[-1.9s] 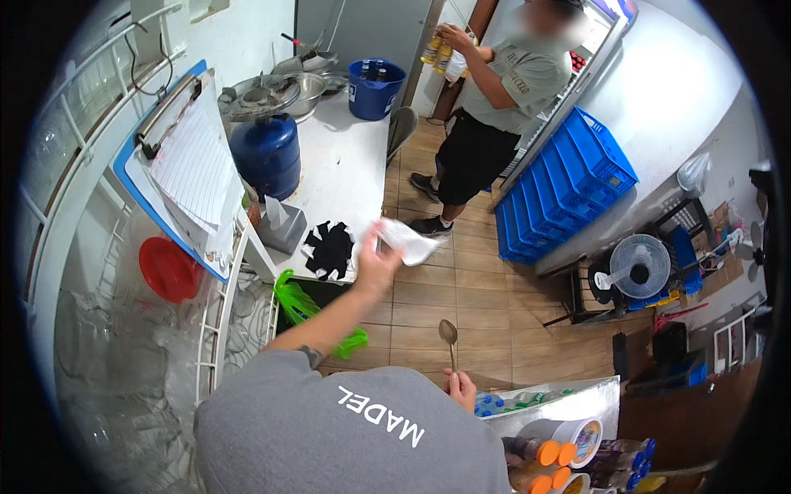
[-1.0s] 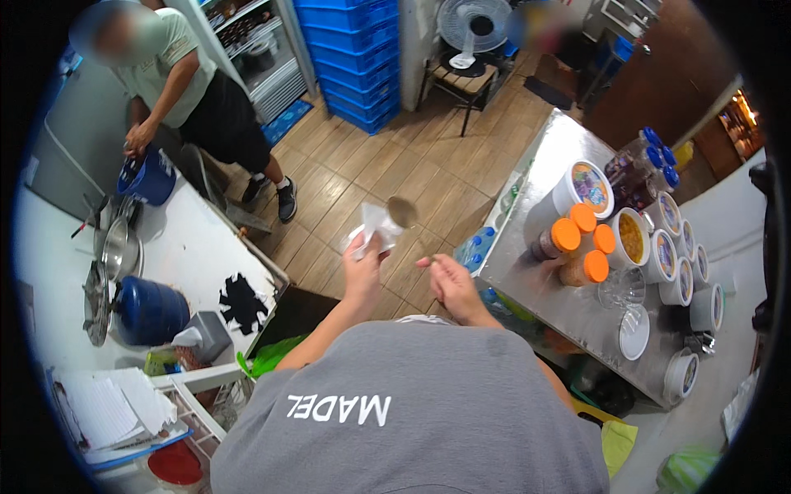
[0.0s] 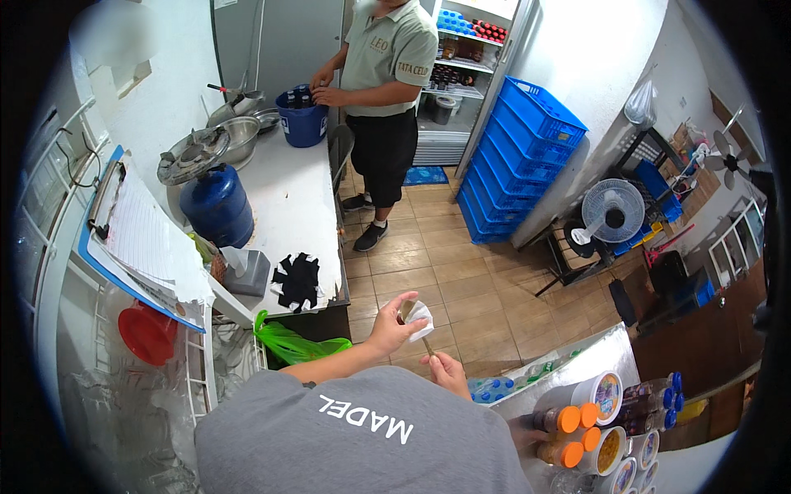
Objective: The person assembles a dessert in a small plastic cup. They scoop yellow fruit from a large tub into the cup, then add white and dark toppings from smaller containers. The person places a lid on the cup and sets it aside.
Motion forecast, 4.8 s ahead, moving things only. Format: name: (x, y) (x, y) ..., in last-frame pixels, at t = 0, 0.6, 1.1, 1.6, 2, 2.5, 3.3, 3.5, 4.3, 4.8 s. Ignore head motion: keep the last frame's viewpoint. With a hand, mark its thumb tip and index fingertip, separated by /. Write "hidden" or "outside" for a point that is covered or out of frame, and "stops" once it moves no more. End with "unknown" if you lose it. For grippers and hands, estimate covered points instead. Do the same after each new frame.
gold metal spoon: (423, 338) (433, 360) (470, 349) (475, 342) (474, 342) (480, 370) (472, 446) hidden hidden hidden
white paper tissue: (418, 321) (416, 338) (435, 330) (475, 347) (465, 363) (456, 379) (347, 315) (309, 299) hidden hidden
left hand: (425, 322)/(416, 294) (413, 335)/(419, 324) (426, 321)/(426, 315) (463, 340)/(467, 338) (464, 355)/(466, 350) (456, 385)/(458, 380) (351, 307)/(348, 302) (307, 295)/(305, 291) (314, 359)/(309, 356) (343, 345)/(336, 341)
right hand: (431, 358)/(420, 363) (443, 382)/(435, 389) (465, 382)/(457, 383) (465, 368)/(462, 368) (449, 368)/(446, 365) (478, 355)/(457, 347) (468, 454)/(467, 454) (453, 486)/(456, 484) (454, 457)/(455, 456) (457, 464)/(460, 462)

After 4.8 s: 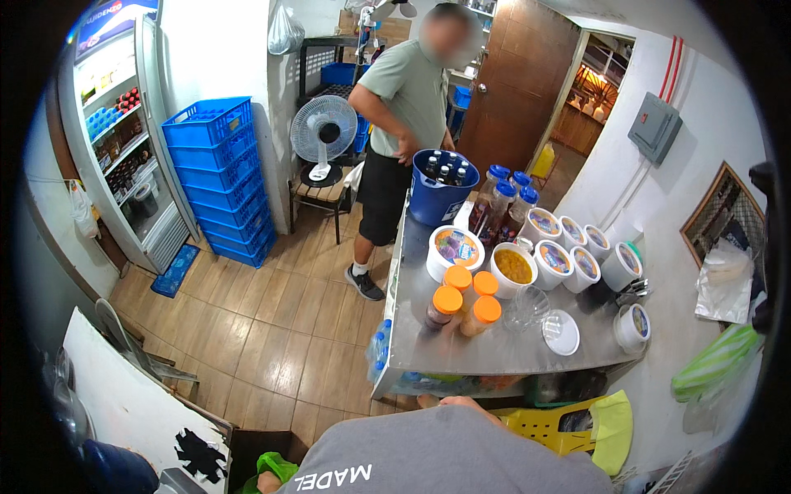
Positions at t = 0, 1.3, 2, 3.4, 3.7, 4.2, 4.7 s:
gold metal spoon: hidden (466, 368) (506, 318) (523, 287) (525, 282) (538, 291) (581, 252)
translucent white plastic container: hidden hidden (653, 223) (630, 223) (632, 203) (648, 224) (652, 254)
handwritten paper slip: hidden hidden hidden hidden (618, 209) (617, 237) (609, 298)
left hand: (280, 446)/(274, 450) (326, 413)/(298, 401) (510, 323)/(510, 322) (524, 276)/(523, 284) (527, 279)/(528, 289) (541, 288)/(539, 296) (593, 272)/(582, 255)
right hand: (438, 409)/(438, 404) (478, 380)/(468, 373) (517, 337)/(517, 296) (625, 242)/(626, 237) (627, 226)/(629, 221) (637, 255)/(640, 249) (628, 293)/(633, 281)

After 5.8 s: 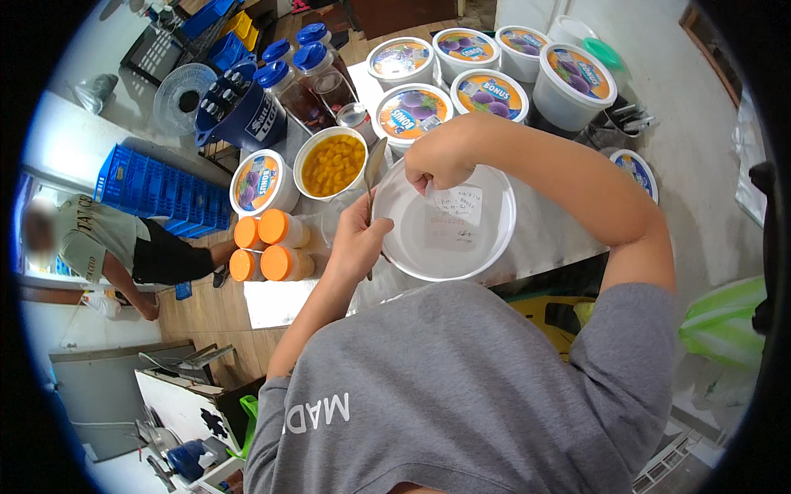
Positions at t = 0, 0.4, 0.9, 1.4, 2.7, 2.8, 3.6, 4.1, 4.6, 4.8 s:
gold metal spoon: (372, 198) (368, 192) (369, 189) (370, 191) (372, 195) (372, 197) (376, 190) (377, 192) (372, 178) (376, 151)
translucent white plastic container: (444, 216) (436, 212) (438, 209) (441, 209) (442, 213) (442, 214) (443, 209) (444, 212) (436, 197) (448, 165)
handwritten paper slip: (452, 216) (453, 199) (457, 198) (456, 200) (456, 202) (456, 203) (457, 199) (459, 201) (443, 205) (454, 176)
left hand: (388, 223)/(394, 187) (385, 223)/(389, 189) (388, 221)/(391, 183) (390, 221)/(390, 184) (391, 224)/(389, 189) (391, 224)/(389, 189) (394, 222)/(395, 189) (395, 225)/(399, 194) (389, 207)/(392, 179) (397, 173)/(398, 151)
right hand: (446, 186)/(434, 192) (443, 171)/(435, 174) (446, 168)/(435, 170) (446, 171)/(434, 172) (445, 175)/(433, 177) (445, 174)/(432, 176) (446, 173)/(433, 174) (448, 176)/(436, 177) (481, 208)/(454, 188) (505, 215)/(487, 202)

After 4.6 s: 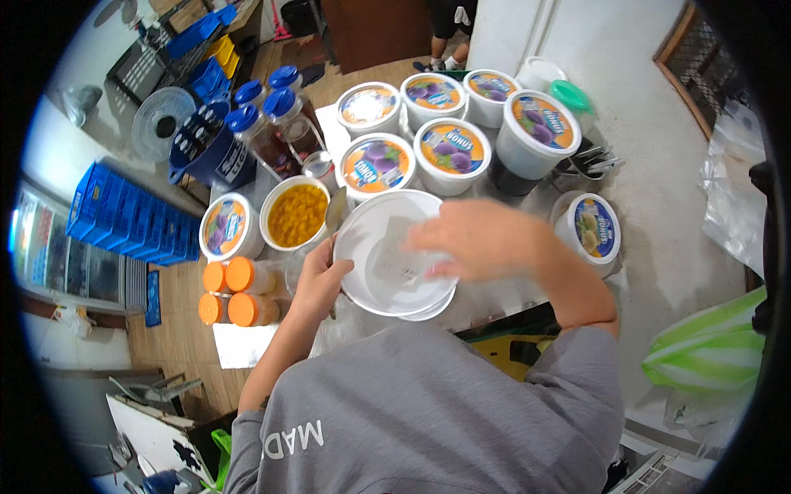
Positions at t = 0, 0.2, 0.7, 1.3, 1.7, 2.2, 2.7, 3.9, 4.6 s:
gold metal spoon: (334, 235) (338, 208) (286, 235) (269, 242) (279, 244) (274, 252) (306, 267) (230, 319) (237, 329)
translucent white plastic container: (395, 253) (404, 227) (549, 30) (555, 75) (546, 66) (548, 59) stops
handwritten paper slip: (402, 262) (411, 236) hidden hidden hidden hidden hidden hidden hidden
left hand: (349, 265)/(354, 235) (357, 232)/(359, 207) (290, 239)/(298, 234) (273, 251)/(280, 247) (283, 252)/(293, 243) (275, 254)/(283, 243) (302, 272)/(313, 260) (233, 322)/(239, 308) (239, 332)/(245, 314)
right hand: (436, 269)/(410, 250) (459, 276)/(441, 264) (555, 42)/(550, 34) (569, 73)/(571, 65) (570, 61)/(570, 46) (487, 238)/(486, 224) (435, 328)/(436, 318) (391, 334)/(387, 328) (386, 344)/(382, 339)

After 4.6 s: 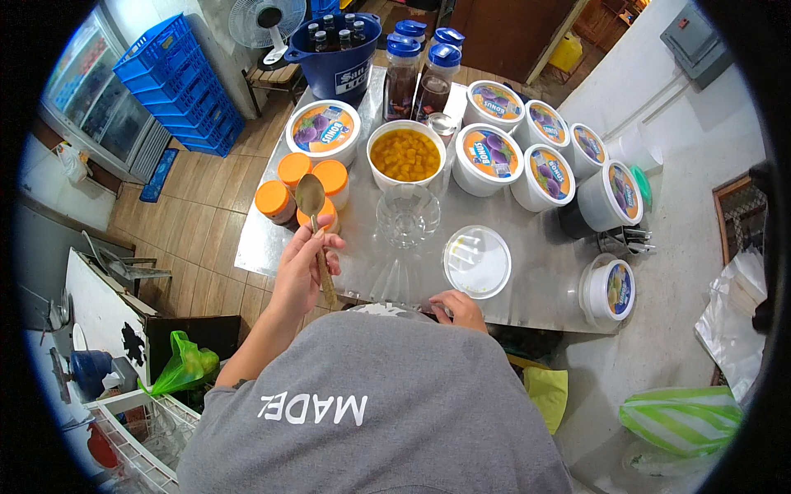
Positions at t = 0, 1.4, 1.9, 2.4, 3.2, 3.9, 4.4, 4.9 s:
gold metal spoon: (315, 228) (329, 241) (369, 240) (442, 248) (467, 248) (448, 175) (421, 152) (412, 165)
left hand: (319, 233)/(329, 218) (333, 247)/(338, 235) (377, 244)/(375, 226) (376, 282)/(377, 266) (275, 320)/(270, 320) (304, 323)/(297, 322) (297, 343)/(291, 342) (300, 337)/(295, 338)
right hand: (436, 308)/(434, 302) (498, 284)/(512, 275) (418, 271)/(418, 261) (436, 270)/(433, 257) (461, 269)/(464, 254) (474, 185)/(467, 175) (433, 154)/(429, 153) (428, 164)/(421, 162)

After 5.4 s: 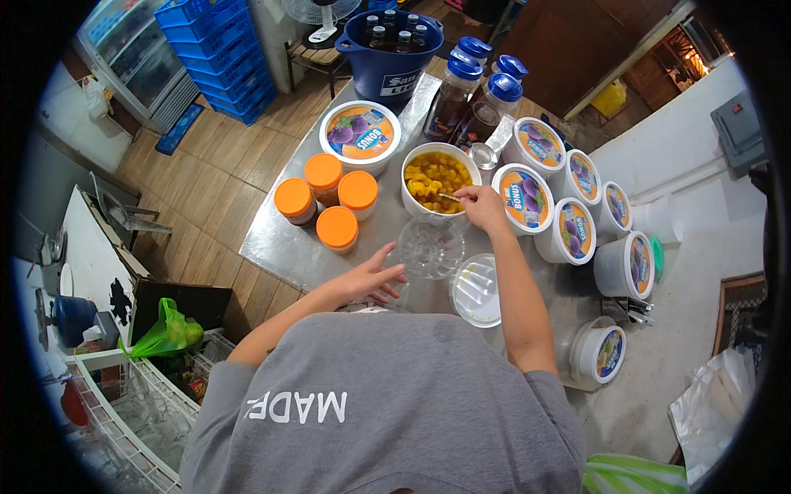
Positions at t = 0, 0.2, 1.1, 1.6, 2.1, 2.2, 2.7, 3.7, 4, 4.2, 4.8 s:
gold metal spoon: (447, 196) (454, 195) (451, 243) (472, 174) (450, 195) (451, 196) (456, 195) (463, 205) (444, 245) stops
round ice cream tub lid with orange and purple label: (360, 132) (360, 132) (360, 132) (360, 132) (360, 132) (360, 132) (360, 132) (360, 128) (363, 130) (361, 126) (339, 103)
left hand: (400, 272)/(392, 250) (407, 264)/(401, 241) (378, 273)/(378, 265) (407, 259)/(396, 234) (391, 248)/(381, 234) (391, 249)/(380, 235) (373, 273)/(370, 260) (381, 162)/(380, 149) (380, 162)/(379, 151) (385, 152)/(381, 140) (330, 130)/(326, 120)
right hand: (463, 199)/(457, 195) (468, 201)/(463, 196) (478, 252)/(469, 243) (488, 183)/(480, 176) (463, 196)/(456, 191) (465, 197)/(458, 192) (473, 199)/(468, 193) (485, 216)/(478, 210) (468, 261)/(460, 251) stops

